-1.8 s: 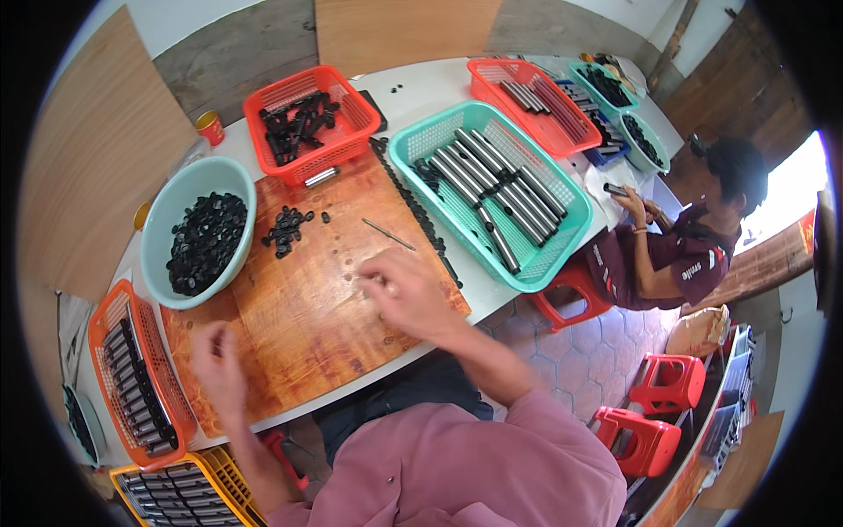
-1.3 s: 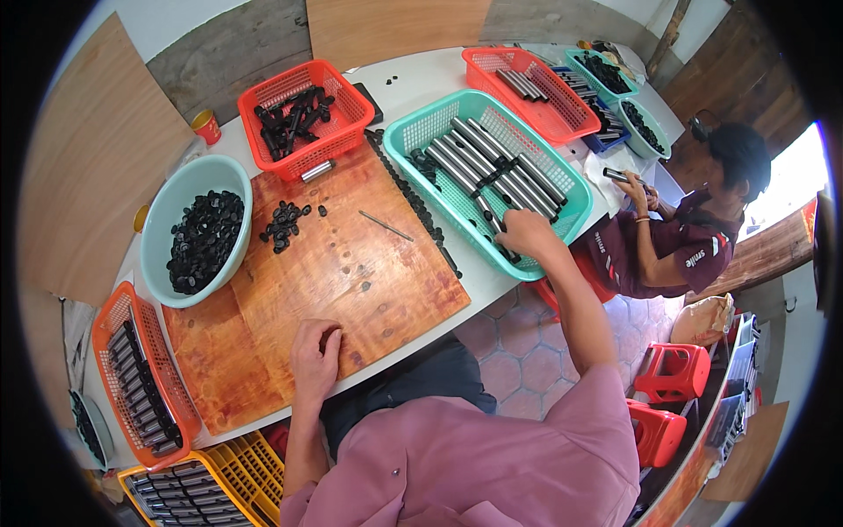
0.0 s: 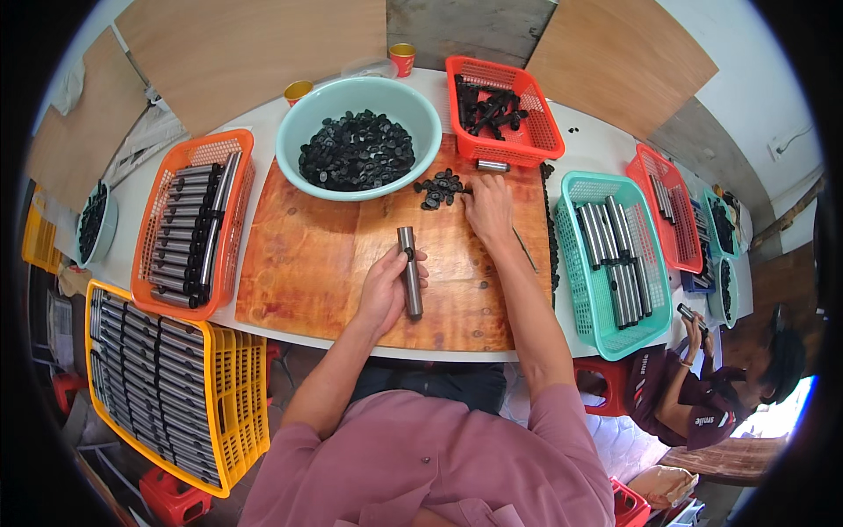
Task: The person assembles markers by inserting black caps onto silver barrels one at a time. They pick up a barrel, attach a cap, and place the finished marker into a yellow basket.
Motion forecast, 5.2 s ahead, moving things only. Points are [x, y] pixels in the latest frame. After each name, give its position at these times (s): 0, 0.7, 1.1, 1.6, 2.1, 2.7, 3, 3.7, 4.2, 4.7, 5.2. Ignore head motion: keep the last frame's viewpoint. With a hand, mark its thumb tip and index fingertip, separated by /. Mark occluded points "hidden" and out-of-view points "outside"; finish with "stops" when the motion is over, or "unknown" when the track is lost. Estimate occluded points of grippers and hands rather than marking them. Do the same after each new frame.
silver marker barrel: [410, 273] [412, 272] [418, 272] [421, 276] [417, 280] [417, 287] [428, 282] [444, 276] [436, 275] [444, 248] [445, 256]
small black oval cap: [468, 191] [455, 233] [455, 236] [426, 259] hidden hidden hidden hidden hidden hidden hidden
left hand: [403, 253]/[417, 246] [408, 258]/[418, 241] [413, 259]/[424, 242] [420, 262]/[425, 238] [419, 258]/[426, 244] [423, 261]/[434, 262] [434, 268]/[441, 278] [441, 271]/[438, 290] [434, 282]/[436, 279] [433, 260]/[438, 239] [438, 267]/[440, 248]
right hand: [468, 193]/[470, 182] [463, 233]/[465, 222] [459, 242]/[463, 231] [434, 267]/[435, 252] [428, 270]/[429, 254] [430, 246]/[428, 236] [447, 251]/[445, 230] [454, 259]/[454, 238] [455, 258]/[451, 239] [462, 246]/[456, 231] [463, 259]/[456, 244]

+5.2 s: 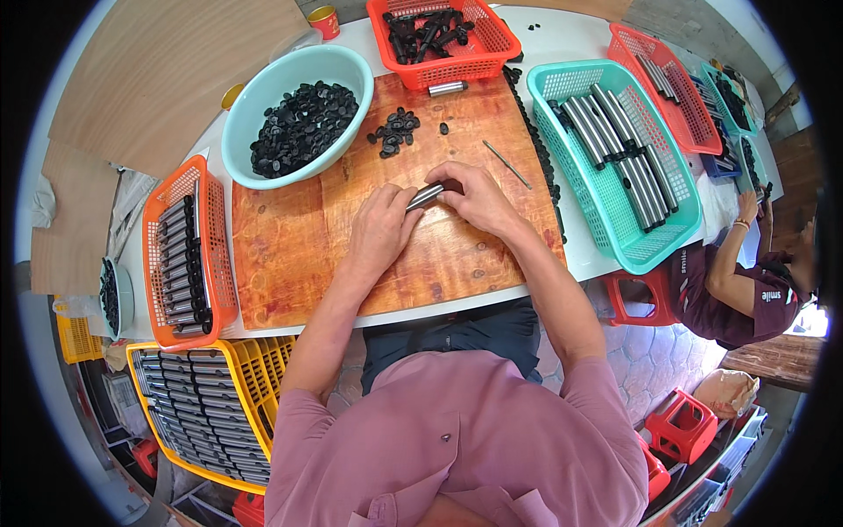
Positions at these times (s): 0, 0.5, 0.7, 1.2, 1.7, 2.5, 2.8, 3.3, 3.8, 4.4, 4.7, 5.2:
silver marker barrel: [416, 200] [416, 204] [412, 207] [416, 209] [434, 198] [407, 200] [408, 203] [397, 203] [395, 206] [400, 206] [396, 199] [410, 196]
left hand: [419, 213]/[414, 193] [421, 212]/[416, 195] [421, 212]/[413, 195] [421, 217]/[415, 202] [428, 207]/[418, 194] [392, 170]/[421, 172] [395, 172]/[418, 181] [387, 172]/[407, 179] [388, 176]/[408, 184] [396, 179]/[413, 185] [393, 176]/[409, 179] [402, 184]/[408, 163]
right hand: [445, 196]/[433, 182] [412, 153]/[421, 150] [412, 155]/[421, 149] [413, 159]/[423, 142] [430, 145]/[441, 148] [431, 137]/[438, 149] [433, 139]/[436, 148] [427, 141]/[431, 148] [425, 141]/[429, 148] [424, 143]/[429, 146] [411, 159]/[412, 160] [409, 178]/[416, 168]

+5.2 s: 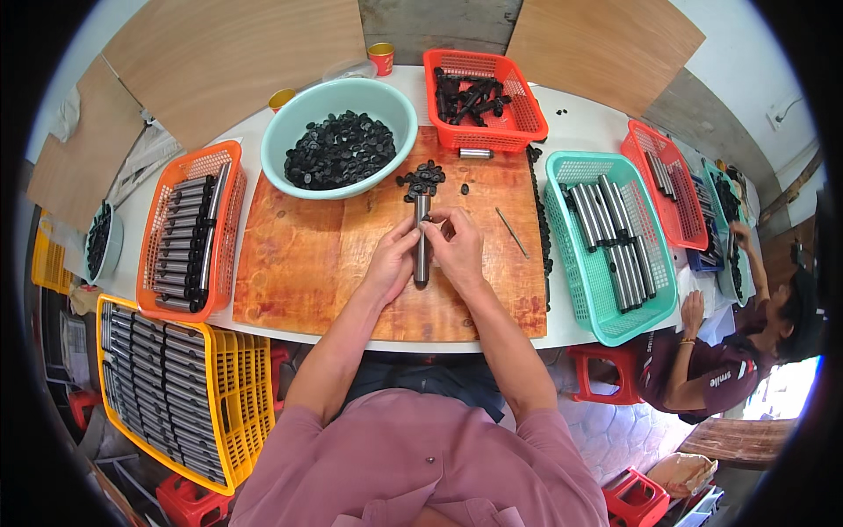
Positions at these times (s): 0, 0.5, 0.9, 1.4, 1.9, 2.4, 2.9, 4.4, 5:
small black oval cap: hidden [456, 220] [462, 234] [462, 229] [447, 227] [437, 232] hidden hidden hidden
left hand: [418, 228]/[426, 212] [416, 227]/[425, 214] [415, 226]/[428, 216] [419, 228]/[431, 216] [422, 229]/[432, 218] [427, 234]/[439, 217] [425, 227]/[443, 234] [429, 254]/[435, 235] [433, 257]/[434, 241]
right hand: [426, 225]/[434, 218] [458, 224]/[459, 215] [476, 234]/[478, 223] [464, 237]/[469, 224] [452, 237]/[452, 220] [444, 237]/[443, 222] [457, 239]/[459, 220] [451, 236]/[445, 227] [433, 199]/[440, 204]

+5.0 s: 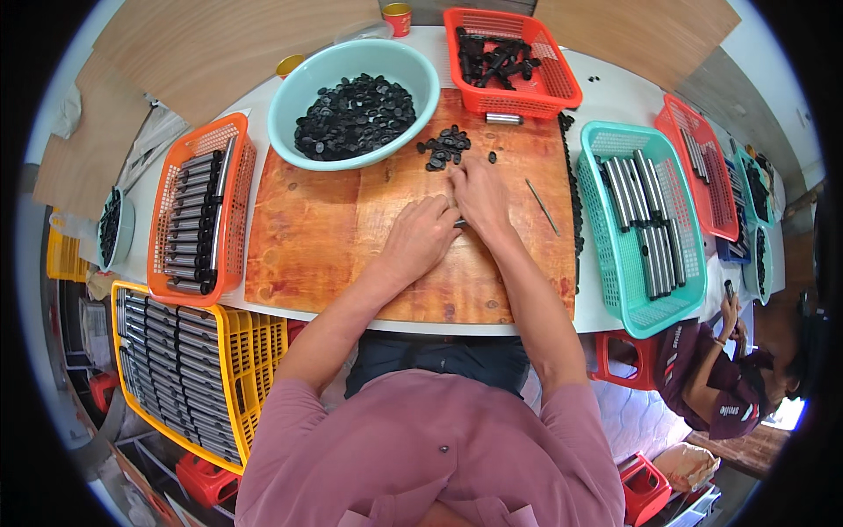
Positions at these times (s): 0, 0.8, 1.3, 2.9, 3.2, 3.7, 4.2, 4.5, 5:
silver marker barrel: [458, 221] [459, 227] [464, 234] [430, 228] [430, 225] [447, 202] [462, 190] [464, 194] [460, 187]
left hand: [456, 232]/[457, 214] [460, 236]/[457, 218] [460, 242]/[458, 226] [433, 192]/[449, 206] [432, 192]/[448, 201] [448, 171]/[464, 178] [458, 165]/[473, 162] [467, 166]/[482, 164] [456, 159]/[470, 151]
right hand: [456, 168]/[464, 174] [469, 174]/[474, 174] [469, 179]/[474, 179] [482, 156]/[481, 167] [483, 158]/[480, 168] [488, 155]/[482, 165] [503, 153]/[492, 162] [497, 153]/[488, 167] [479, 172]/[479, 161]

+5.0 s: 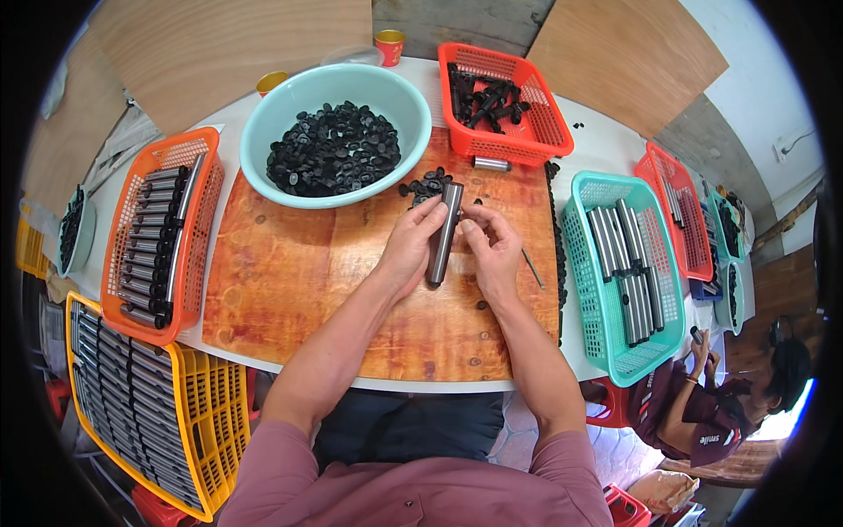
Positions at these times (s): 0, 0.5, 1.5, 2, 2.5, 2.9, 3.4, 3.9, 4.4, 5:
left hand: [443, 204]/[457, 195] [450, 210]/[459, 200] [450, 209]/[469, 211] [464, 224]/[468, 213] [460, 215]/[469, 215] [458, 213]/[473, 220] [460, 216]/[471, 220] [456, 216]/[468, 218] [438, 202]/[468, 213] [452, 210]/[465, 214]
right hand: [466, 220]/[466, 207] [463, 223]/[465, 215] [482, 212]/[486, 206] [477, 211]/[480, 209] stops

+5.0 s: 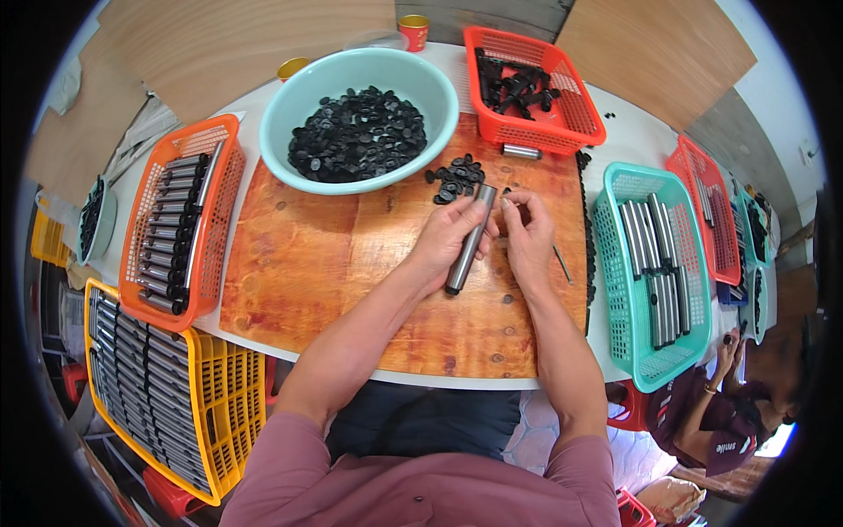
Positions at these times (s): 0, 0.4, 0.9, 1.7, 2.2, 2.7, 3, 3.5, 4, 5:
silver marker barrel: [470, 240] [482, 238] [309, 135] [237, 178] [235, 174] [229, 163] [227, 161] [228, 160] hidden hidden
left hand: [482, 200]/[495, 205] [500, 210]/[506, 205] [307, 101]/[297, 67] [233, 146]/[235, 144] [230, 162]/[227, 138] [228, 172]/[232, 155] [236, 171]/[235, 154] [232, 162]/[228, 138] [229, 168]/[229, 145] [441, 209]/[445, 202]
right hand: [507, 203]/[506, 202] [521, 196]/[517, 198] [530, 188]/[528, 193] [537, 187]/[537, 195] [535, 190]/[535, 198] [534, 189]/[533, 198] [537, 190]/[537, 199] [537, 191]/[538, 199] [529, 199]/[527, 202] [642, 237]/[642, 234]

